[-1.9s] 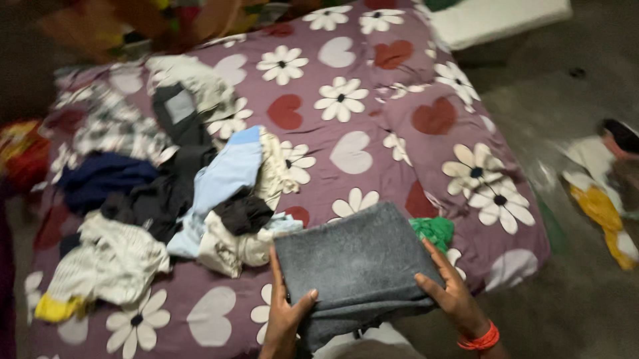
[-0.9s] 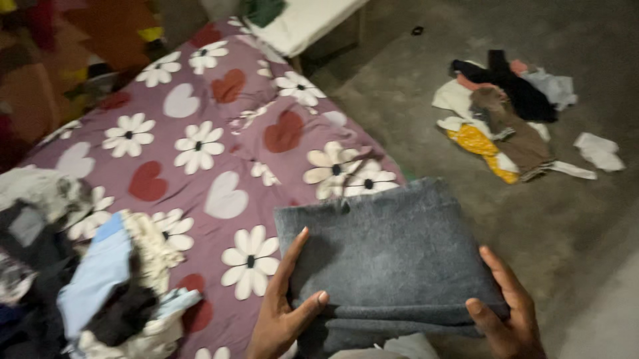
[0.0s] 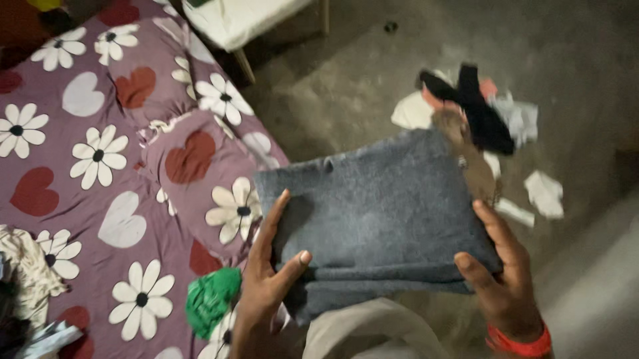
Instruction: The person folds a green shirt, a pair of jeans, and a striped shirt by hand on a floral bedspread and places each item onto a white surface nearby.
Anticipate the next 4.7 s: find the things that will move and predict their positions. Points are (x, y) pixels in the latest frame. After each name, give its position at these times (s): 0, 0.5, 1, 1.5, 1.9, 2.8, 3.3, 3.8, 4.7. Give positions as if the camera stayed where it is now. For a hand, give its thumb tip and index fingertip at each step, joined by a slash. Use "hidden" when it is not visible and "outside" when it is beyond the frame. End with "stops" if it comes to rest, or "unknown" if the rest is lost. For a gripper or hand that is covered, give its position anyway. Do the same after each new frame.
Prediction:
folded dark blue jeans: (374, 221) (367, 131) (351, 41) (297, 5) (247, 9) (238, 34) stops
left hand: (309, 260)/(287, 199) (322, 138)/(285, 104) (333, 22)/(276, 25) outside/(221, 7) (208, 4)/(186, 12) (208, 33)/(193, 35) (220, 18)/(204, 16) (219, 23)/(205, 22) outside
right hand: (464, 256)/(473, 208) (447, 100)/(444, 69) outside outside outside (241, 8)/(244, 5) (226, 25)/(225, 15) (230, 30)/(227, 23) outside

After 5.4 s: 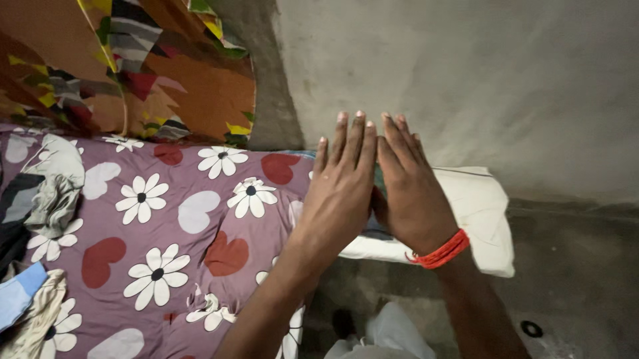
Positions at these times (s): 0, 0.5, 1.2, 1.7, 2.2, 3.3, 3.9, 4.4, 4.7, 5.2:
brown and cream striped shirt: hidden hidden outside outside outside outside (450, 338) outside outside outside
left hand: (357, 185)/(367, 126) (390, 270)/(404, 208) outside/(473, 354) outside outside outside outside/(432, 349) outside outside outside
right hand: (371, 191)/(380, 131) (406, 279)/(428, 214) outside outside outside outside outside outside outside outside

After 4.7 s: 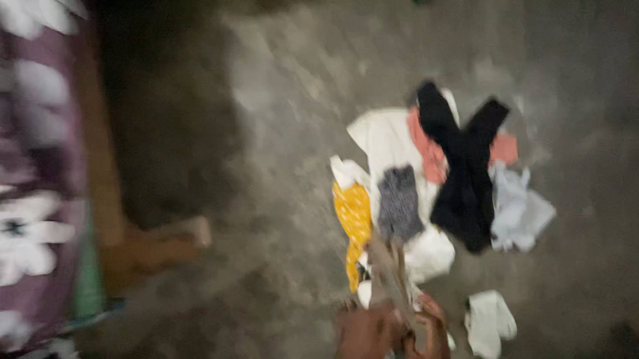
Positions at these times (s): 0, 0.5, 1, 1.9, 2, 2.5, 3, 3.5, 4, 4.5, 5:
brown and cream striped shirt: (389, 284) outside outside hidden hidden outside outside outside (16, 56) outside outside
left hand: (392, 306)/(386, 301) outside outside unknown
right hand: (385, 320)/(385, 312) outside outside outside outside outside (54, 46)/(38, 26) (27, 14)/outside (39, 11)/(45, 8) outside outside

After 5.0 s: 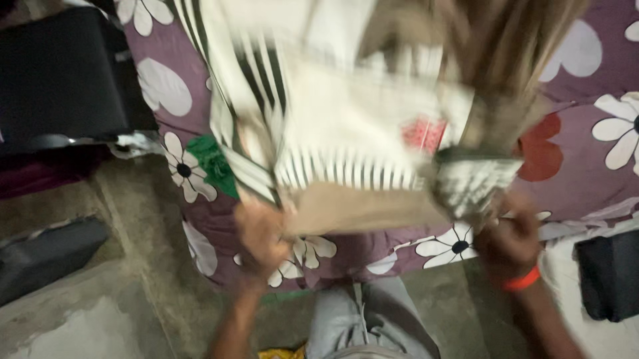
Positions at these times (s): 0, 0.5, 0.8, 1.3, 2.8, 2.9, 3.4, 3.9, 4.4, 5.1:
brown and cream striped shirt: (374, 120) (359, 210) (354, 201) (354, 201) (354, 201) (354, 201) (316, 175) (329, 178) (337, 176) (331, 175)
left hand: (292, 226)/(283, 217) (325, 278)/(316, 253) (343, 210)/(331, 181) (341, 191)/(328, 163) (274, 173)/(273, 149) (286, 161)/(283, 138) (316, 139)/(313, 130) (349, 137)/(349, 119) (348, 148)/(349, 129) (354, 131)/(347, 117)
right hand: (483, 221)/(490, 209) (420, 283)/(424, 269) (400, 234)/(409, 221) (376, 199)/(387, 180) (390, 200)/(392, 184) (379, 183)/(382, 172) (357, 128)/(357, 122) (363, 136)/(366, 125) (352, 147)/(360, 134) (385, 129)/(386, 125)

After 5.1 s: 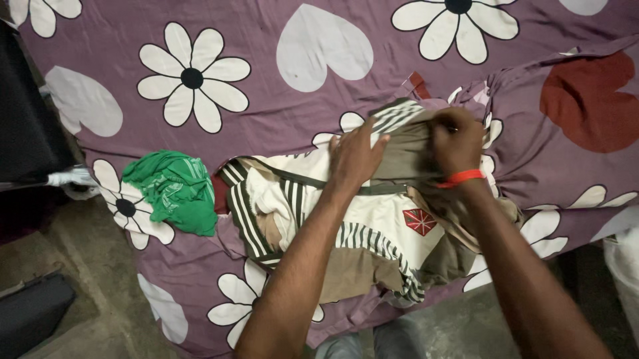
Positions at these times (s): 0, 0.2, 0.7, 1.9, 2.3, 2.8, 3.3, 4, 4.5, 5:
brown and cream striped shirt: (361, 207) (363, 203) (369, 213) (362, 229) (351, 217) (352, 215) (353, 221) (345, 213) (328, 204) (325, 208)
left hand: (387, 137)/(372, 116) (408, 116)/(397, 93) (436, 131)/(421, 136) (415, 284)/(416, 242) (407, 287)/(390, 233) (385, 256)/(377, 252) (416, 254)/(412, 217) (379, 224)/(390, 191) (347, 211)/(346, 187) (365, 220)/(344, 182)
right hand: (434, 124)/(436, 117) (447, 115)/(455, 108) (453, 158)/(455, 149) (416, 302)/(412, 307) (434, 234)/(419, 232) (422, 228)/(419, 228) (438, 242)/(460, 238) (413, 240)/(431, 242) (347, 229)/(355, 205) (372, 222)/(375, 204)

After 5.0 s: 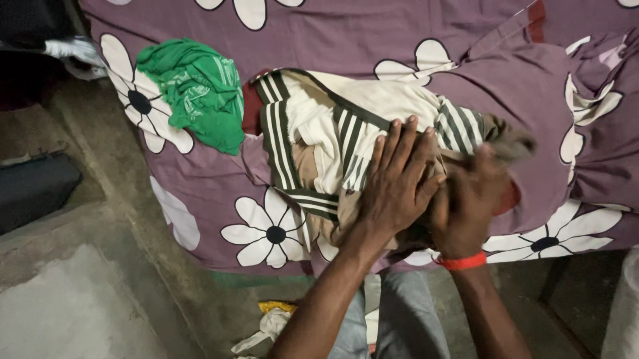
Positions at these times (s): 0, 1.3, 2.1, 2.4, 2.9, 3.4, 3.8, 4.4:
brown and cream striped shirt: (384, 160) (453, 180) (435, 177) (483, 200) (451, 184) (447, 182) (450, 176) (453, 222)
left hand: (444, 176)/(427, 127) (454, 196)/(472, 180) (457, 217)/(428, 164) (493, 232)/(475, 167) (391, 168)/(388, 146) (449, 205)/(442, 155) (445, 191)/(420, 144) (472, 207)/(469, 165)
right hand: (442, 183)/(454, 160) (494, 234)/(513, 250) (477, 208)/(503, 196) (527, 247)/(539, 229) (456, 209)/(478, 187) (436, 199)/(458, 171) (442, 197)/(496, 178) (508, 225)/(476, 203)

